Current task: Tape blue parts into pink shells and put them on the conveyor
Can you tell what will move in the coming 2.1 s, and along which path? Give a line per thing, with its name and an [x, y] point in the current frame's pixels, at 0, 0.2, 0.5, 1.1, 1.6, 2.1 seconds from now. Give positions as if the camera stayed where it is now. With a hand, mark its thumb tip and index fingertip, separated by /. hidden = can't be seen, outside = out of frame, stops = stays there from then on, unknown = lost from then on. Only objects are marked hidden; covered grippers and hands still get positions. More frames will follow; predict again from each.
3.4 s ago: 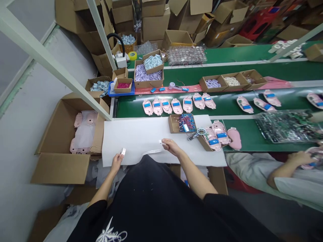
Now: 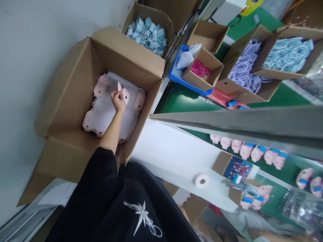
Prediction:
pink plastic shell: [119, 88] [120, 105] [185, 184] [218, 161] [216, 155] [225, 160]
pink plastic shell: [125, 96] [131, 114] [162, 133] [203, 158] [201, 148] [212, 154]
left hand: [122, 93]/[123, 92] [126, 123]/[128, 120] [183, 228]/[189, 223] [200, 167]/[201, 167] [195, 160]/[195, 154] [202, 172]/[205, 165]

